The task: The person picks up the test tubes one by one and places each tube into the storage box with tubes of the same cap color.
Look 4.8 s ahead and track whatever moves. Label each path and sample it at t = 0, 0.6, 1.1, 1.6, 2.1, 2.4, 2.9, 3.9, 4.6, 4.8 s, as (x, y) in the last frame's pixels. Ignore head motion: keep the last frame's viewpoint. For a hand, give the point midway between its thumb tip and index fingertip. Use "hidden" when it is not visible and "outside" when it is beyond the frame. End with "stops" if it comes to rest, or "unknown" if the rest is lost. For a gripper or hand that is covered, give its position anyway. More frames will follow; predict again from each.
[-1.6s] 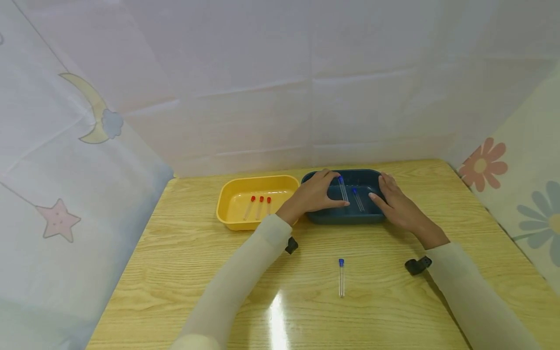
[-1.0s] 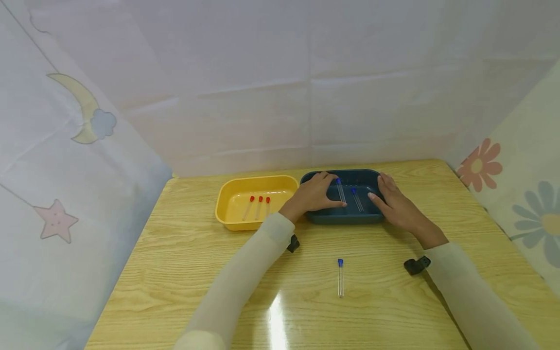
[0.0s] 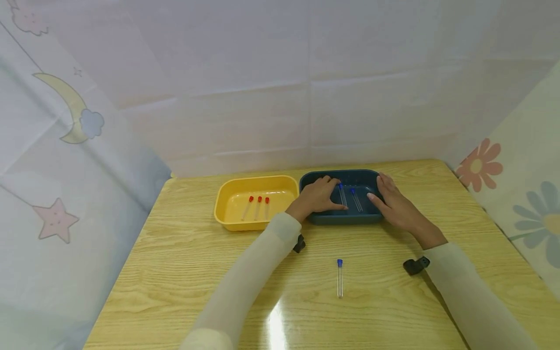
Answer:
left hand: (351, 196) (352, 198) (352, 200) (352, 202) (352, 203) (352, 203) (352, 203) (356, 198) (355, 204) (355, 206)

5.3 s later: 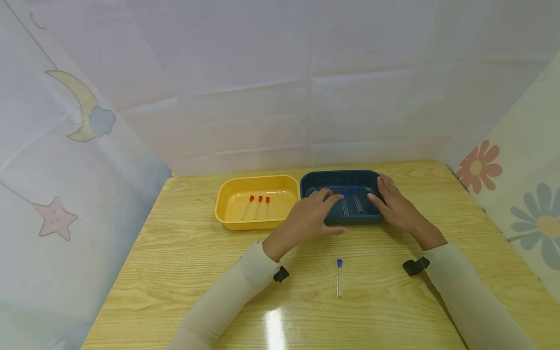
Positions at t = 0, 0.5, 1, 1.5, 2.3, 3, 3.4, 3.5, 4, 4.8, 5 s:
left hand: (352, 215) (349, 225) (349, 240) (348, 256) (349, 273) (351, 280) (347, 285) (346, 286) (346, 286) (348, 284) (350, 280)

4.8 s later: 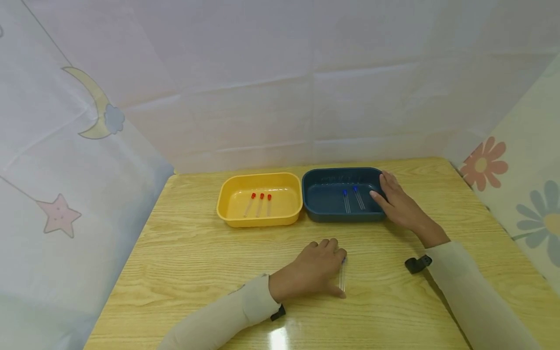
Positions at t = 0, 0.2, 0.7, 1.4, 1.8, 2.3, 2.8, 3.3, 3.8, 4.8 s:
clear test tube with blue cap: (343, 275) (343, 273) (343, 263) (342, 251) (341, 243) (341, 231) (339, 222) (339, 214) (338, 205) (335, 196)
left hand: (349, 282) (351, 278) (353, 265) (350, 252) (350, 244) (350, 232) (348, 222) (347, 215) (346, 206) (343, 197)

